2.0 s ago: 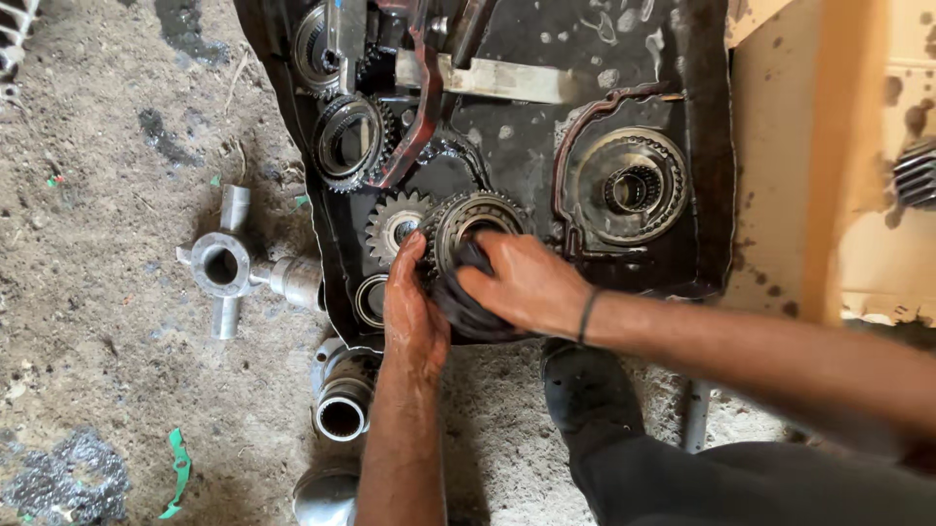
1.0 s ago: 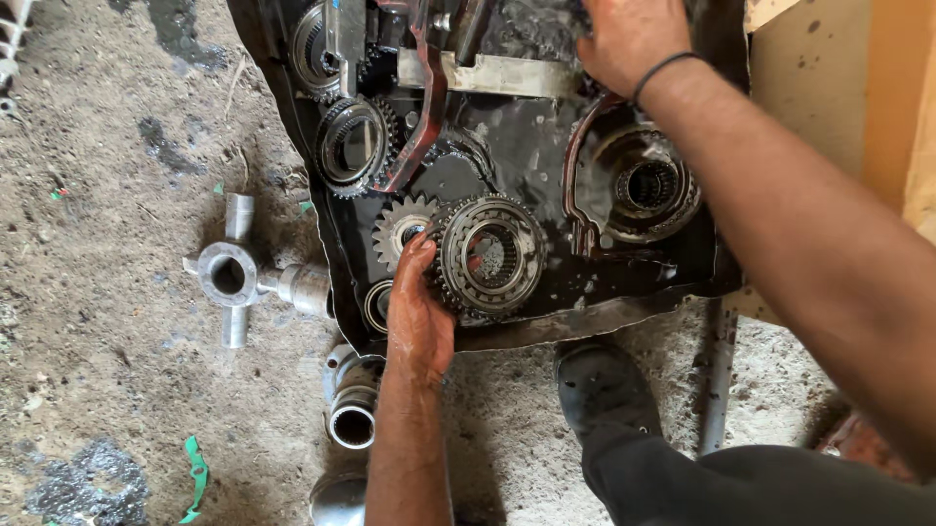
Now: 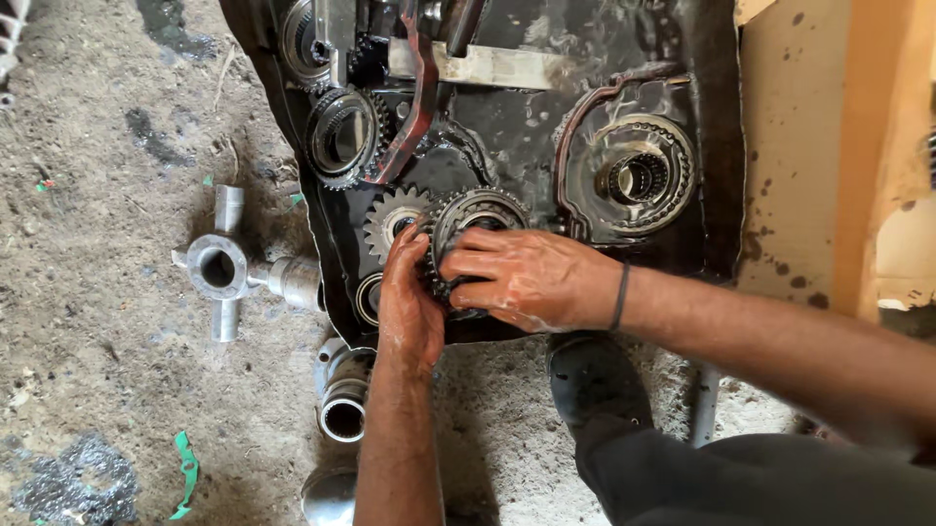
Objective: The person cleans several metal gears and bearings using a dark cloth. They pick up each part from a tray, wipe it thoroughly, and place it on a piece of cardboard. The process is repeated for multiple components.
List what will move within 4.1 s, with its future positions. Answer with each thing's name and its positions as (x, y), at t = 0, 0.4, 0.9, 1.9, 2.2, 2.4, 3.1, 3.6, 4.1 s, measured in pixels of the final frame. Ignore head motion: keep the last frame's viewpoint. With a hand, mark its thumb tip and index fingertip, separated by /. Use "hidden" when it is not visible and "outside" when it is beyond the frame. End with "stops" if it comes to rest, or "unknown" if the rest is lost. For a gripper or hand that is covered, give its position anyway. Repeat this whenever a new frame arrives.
dark cloth: (468, 270) (507, 237) (509, 207) (545, 32) outside (602, 5) (469, 257) (495, 147) (667, 65)
large helical gear: (475, 241) (483, 251) (498, 254) (540, 236) (532, 236) (528, 239) (526, 292) (522, 254) (526, 248)
left hand: (415, 239)/(422, 212) (421, 244)/(427, 216) (450, 237)/(441, 207) (556, 227)/(493, 216) (458, 213)/(480, 220) (429, 211)/(468, 216) (515, 212)/(487, 174) (488, 202)/(473, 172) (492, 211)/(478, 235)
right hand: (485, 305)/(459, 290) (515, 220)/(525, 194) (528, 149)/(520, 158) unknown

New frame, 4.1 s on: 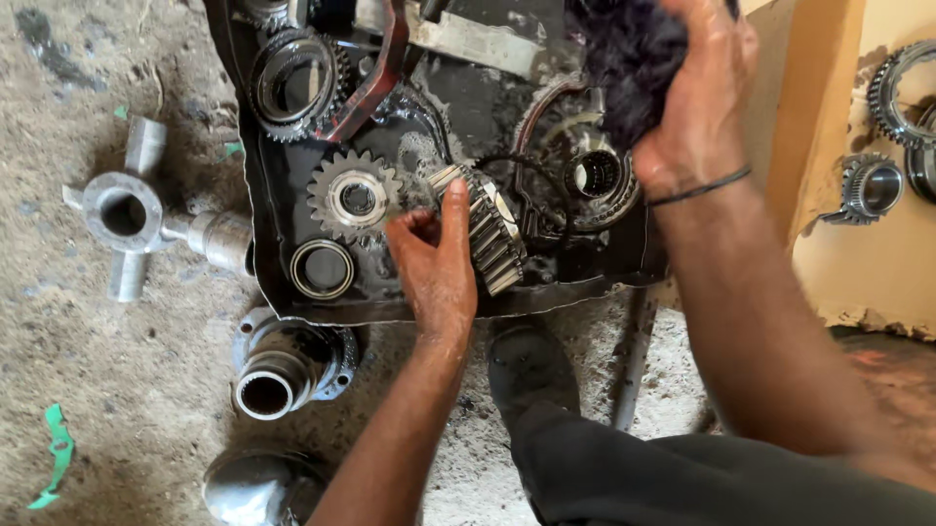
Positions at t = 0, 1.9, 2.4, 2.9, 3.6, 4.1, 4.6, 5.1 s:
dark cloth: (632, 61) hidden hidden hidden (481, 135) (621, 2) outside outside
large helical gear: (483, 229) (379, 195) (455, 212) (479, 255) (427, 271) stops
cylindrical roller bearing: hidden hidden hidden hidden (478, 245) (451, 204) (437, 176) (426, 155)
left hand: (454, 187)/(433, 215) (291, 146)/(339, 168) (439, 193)/(425, 230) (540, 254)/(491, 250) (471, 255)/(475, 227) (458, 186)/(440, 208) (434, 152)/(435, 144) (398, 91)/(449, 144)
right hand: (671, 0)/(664, 0) (559, 12)/(580, 5) unknown

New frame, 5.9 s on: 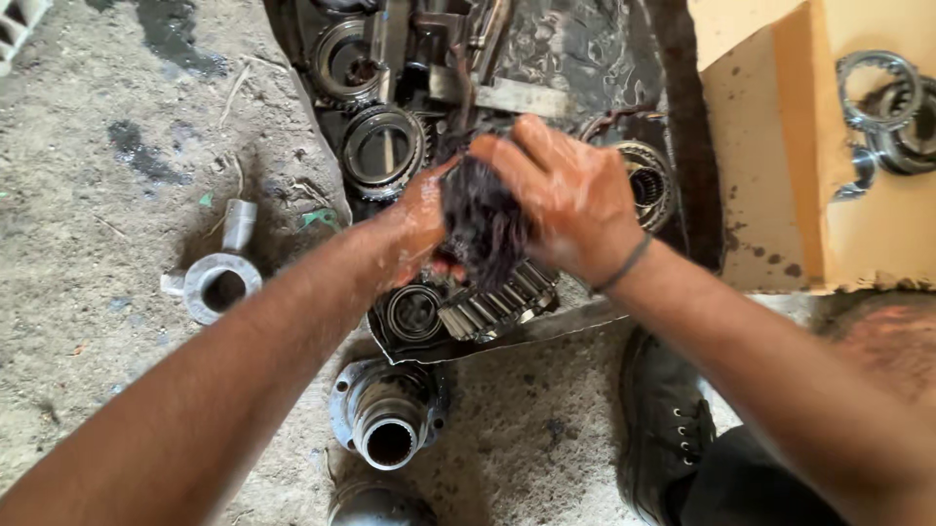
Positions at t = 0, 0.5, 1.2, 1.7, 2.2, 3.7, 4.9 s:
dark cloth: (483, 219) (543, 128) (544, 76) (556, 46) (578, 33) (468, 197) (531, 140)
cylindrical roller bearing: (502, 193) (523, 163) (456, 132) (459, 192) (469, 178) hidden (484, 165)
left hand: (478, 164)/(502, 188) (536, 149)/(496, 125) (486, 163)/(465, 94) (442, 127)/(448, 168) (443, 128)/(470, 170) (446, 109)/(485, 173) (471, 109)/(477, 160)
right hand: (486, 191)/(485, 139) (521, 138)/(508, 127) (550, 98)/(547, 73) (556, 78)/(551, 26) (588, 29)/outside (455, 175)/(463, 145) (504, 152)/(511, 106)

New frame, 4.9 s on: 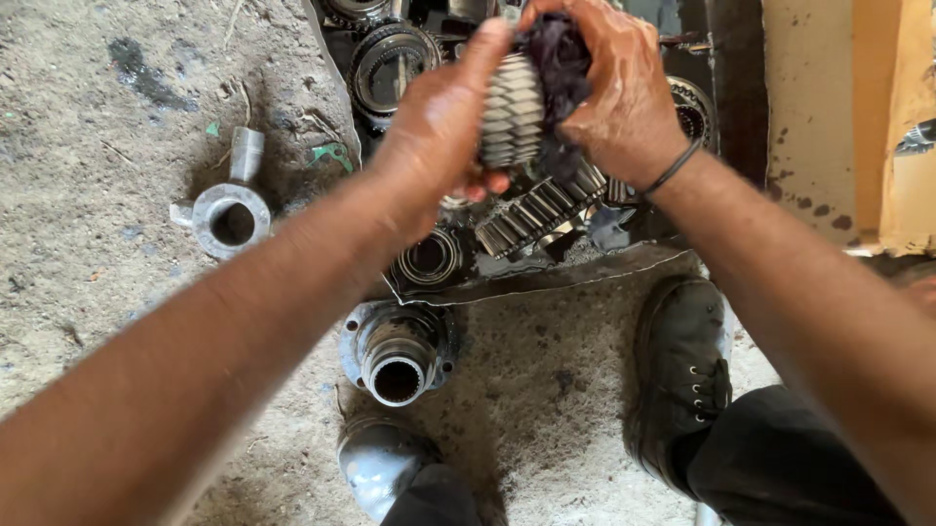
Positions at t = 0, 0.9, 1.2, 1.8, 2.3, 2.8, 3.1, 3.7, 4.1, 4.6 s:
dark cloth: (560, 80) outside outside outside outside outside (535, 133) (597, 97) (521, 135) (569, 104)
large helical gear: (544, 212) (544, 212) (563, 194) (611, 165) (617, 171) (573, 180) (567, 187) (553, 202) (588, 215) (586, 207)
cylindrical roller bearing: (507, 111) (445, 160) (431, 171) stops
left hand: (494, 40)/(500, 104) (483, 211)/(485, 156) (568, 183)/(505, 172) (590, 179)/(544, 195) (605, 166)/(545, 197) (529, 158)/(516, 205) (477, 157)/(501, 158) (470, 151)/(495, 179) (516, 165)/(530, 207) (470, 177)/(520, 183)

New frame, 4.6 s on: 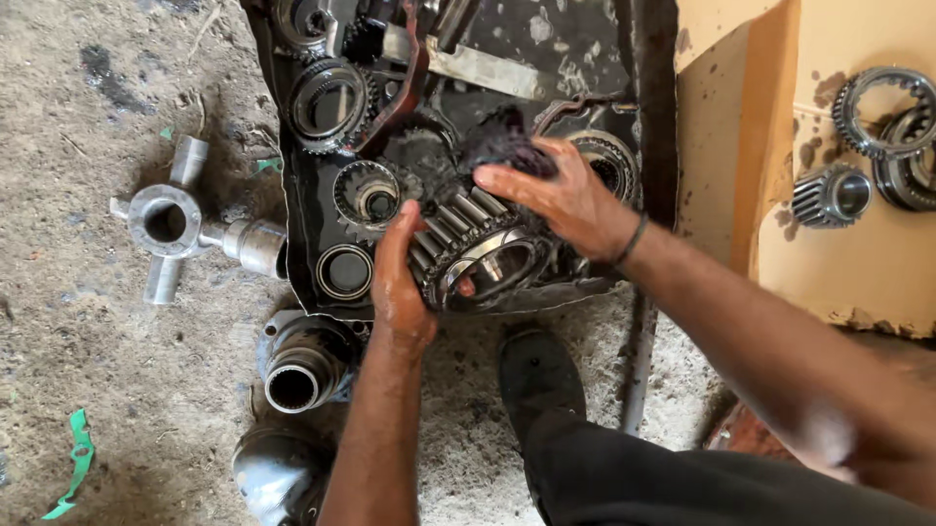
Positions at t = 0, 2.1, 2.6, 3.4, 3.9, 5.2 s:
dark cloth: (505, 146) hidden (564, 85) (500, 172) (528, 132) (586, 78)
large helical gear: (480, 251) (491, 237) (471, 230) (471, 249) (486, 228) (464, 241)
left hand: (396, 209)/(443, 218) (421, 213)/(465, 237) (410, 200)/(444, 222) (426, 194)/(459, 227) (479, 179)/(465, 227) (417, 215)/(449, 232)

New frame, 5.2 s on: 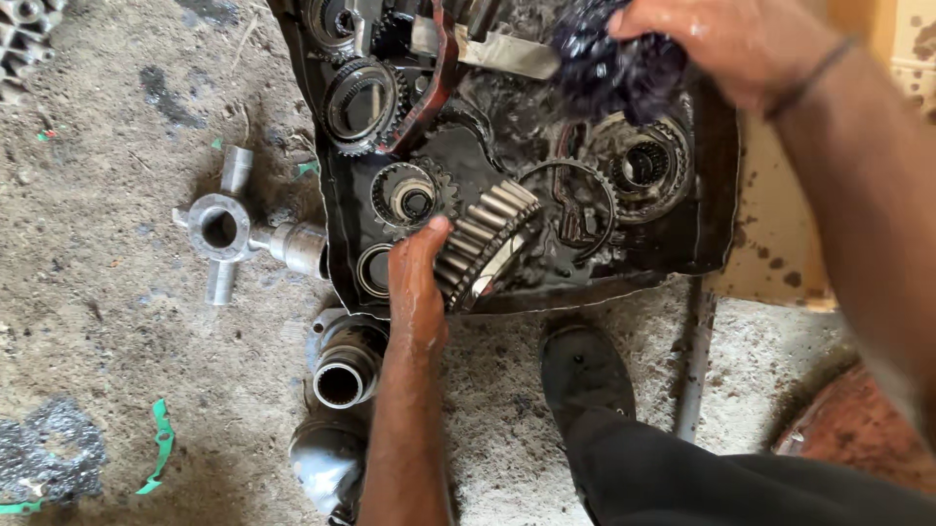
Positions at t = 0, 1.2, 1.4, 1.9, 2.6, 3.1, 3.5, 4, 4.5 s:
dark cloth: (614, 66) (540, 184) (548, 169) (589, 190) (545, 181) (595, 33) (548, 93) (449, 221) (449, 200)
large helical gear: (486, 245) (502, 262) (501, 258) (499, 232) (494, 245) (490, 265) (478, 249) (459, 254) (481, 269)
left hand: (436, 221)/(470, 236) (416, 231)/(473, 229) (407, 231)/(465, 245) (411, 229)/(477, 226) (432, 196)/(498, 177) (416, 211)/(505, 185) (387, 214)/(483, 174) (403, 209)/(468, 185) (418, 218)/(475, 198)
right hand: (635, 30)/(613, 21) (501, 143)/(509, 132) (524, 131)/(510, 137) (581, 130)/(535, 146) (535, 152)/(534, 125) (596, 40)/(606, 11) unknown

